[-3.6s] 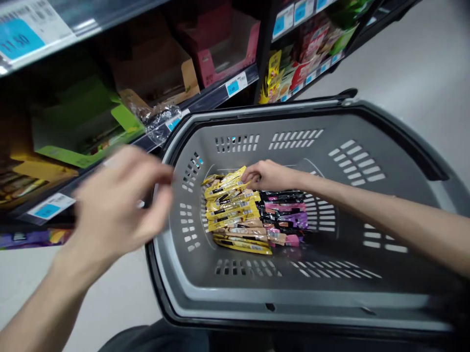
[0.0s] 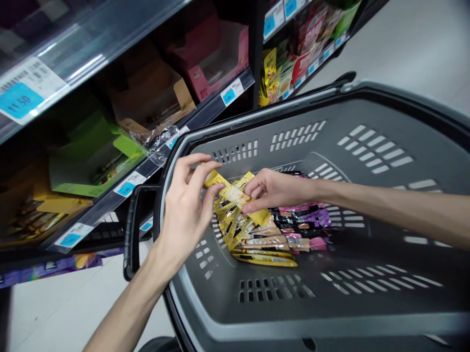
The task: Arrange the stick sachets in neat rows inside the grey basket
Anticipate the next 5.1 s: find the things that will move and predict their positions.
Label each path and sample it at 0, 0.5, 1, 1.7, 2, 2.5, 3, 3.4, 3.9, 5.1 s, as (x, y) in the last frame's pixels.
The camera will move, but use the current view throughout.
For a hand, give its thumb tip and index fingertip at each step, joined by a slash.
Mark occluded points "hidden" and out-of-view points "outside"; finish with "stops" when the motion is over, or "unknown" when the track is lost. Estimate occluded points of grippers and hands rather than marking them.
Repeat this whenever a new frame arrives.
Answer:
yellow stick sachet: (236, 197) (243, 188) (241, 188) (243, 195) (242, 193) (243, 197) (245, 196) (244, 197) (244, 194) (248, 176)
left hand: (216, 182)/(220, 167) (242, 201)/(232, 166) (245, 212)/(228, 163) (242, 207)/(248, 192) (245, 222)/(238, 205) (246, 215)/(234, 208) (242, 218)/(233, 208) (235, 207)/(232, 208) (241, 210)/(234, 204) (222, 191)/(225, 185)
right hand: (244, 215)/(253, 214) (233, 191)/(234, 195) (240, 168)/(234, 190) (238, 187)/(237, 195) (246, 172)/(241, 191) (243, 173)/(237, 192) (236, 199)/(237, 197) (237, 200)/(238, 201) (236, 195)/(236, 196) (236, 192)/(234, 192)

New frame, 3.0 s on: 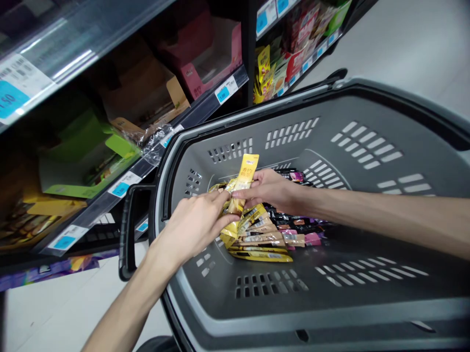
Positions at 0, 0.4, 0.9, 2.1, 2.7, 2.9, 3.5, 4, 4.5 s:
yellow stick sachet: (239, 194) (239, 195) (239, 192) (242, 175) (240, 174) (241, 175) (246, 179) stops
left hand: (237, 216)/(228, 206) (230, 205)/(228, 206) (236, 208)/(229, 202) (217, 190)/(220, 184) (208, 181)/(210, 170) (207, 181)/(212, 171) (213, 183)/(219, 184) (206, 183)/(220, 182) (203, 181)/(212, 174)
right hand: (231, 197)/(232, 196) (232, 198)/(233, 199) (231, 193)/(231, 194) (230, 191)/(229, 190) (233, 186)/(232, 187) (234, 188)/(232, 189) (233, 194)/(228, 189) stops

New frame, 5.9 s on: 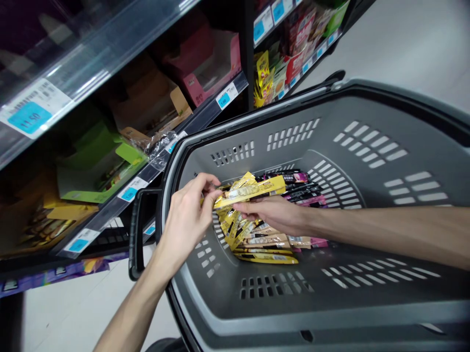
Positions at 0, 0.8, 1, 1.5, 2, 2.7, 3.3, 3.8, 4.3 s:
yellow stick sachet: (248, 193) (242, 193) (241, 193) (242, 195) (241, 196) (233, 192) (218, 179) (224, 187) (237, 203)
left hand: (218, 191)/(219, 186) (216, 193)/(216, 191) (215, 193)/(216, 193) (224, 195)/(222, 191) (228, 195)/(226, 187) (219, 189)/(216, 184) (206, 182)/(204, 179) (213, 185)/(215, 184) (229, 199)/(227, 191)
right hand: (233, 208)/(230, 207) (233, 207)/(227, 202) (233, 208)/(228, 203) (232, 210)/(229, 208) (233, 209)/(232, 206) (236, 200)/(234, 197) (244, 180)/(242, 167) (241, 189)/(239, 181) (238, 211)/(232, 204)

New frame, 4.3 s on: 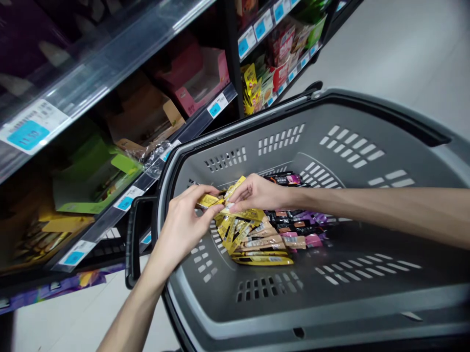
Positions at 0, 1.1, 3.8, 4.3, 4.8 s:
left hand: (222, 204)/(220, 196) (229, 215)/(233, 211) unknown
right hand: (231, 215)/(226, 208) (241, 214)/(243, 209) (239, 199)/(240, 200) (262, 225)/(242, 219) (259, 220)/(256, 225)

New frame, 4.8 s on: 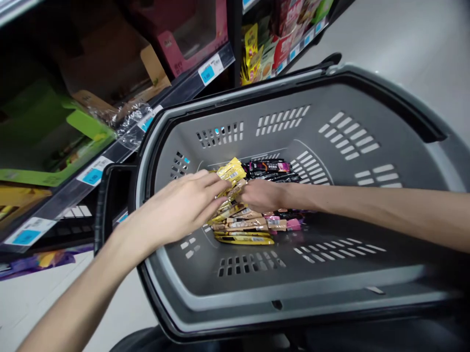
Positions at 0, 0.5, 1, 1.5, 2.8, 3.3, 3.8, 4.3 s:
yellow stick sachet: (228, 198) (208, 166) (205, 196) (210, 204) (213, 209) (212, 195) (216, 197) (208, 204)
left hand: (219, 203)/(226, 194) (207, 187)/(197, 156) (205, 183)/(184, 149) (212, 205)/(207, 163) (217, 209)/(212, 170) (219, 209)/(208, 165) (219, 204)/(215, 169) (216, 199)/(206, 163)
right hand: (244, 202)/(240, 207) (227, 143)/(228, 147) (217, 226)/(237, 220) (210, 210)/(212, 222) (212, 176)/(218, 197) (215, 165)/(218, 185) (216, 165)/(219, 178) (209, 183)/(210, 194)

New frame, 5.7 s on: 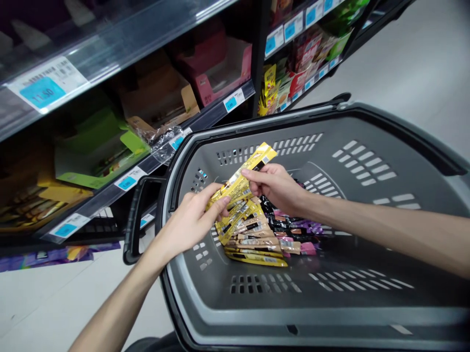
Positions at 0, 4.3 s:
right hand: (240, 173)/(253, 186) (257, 212)/(249, 213)

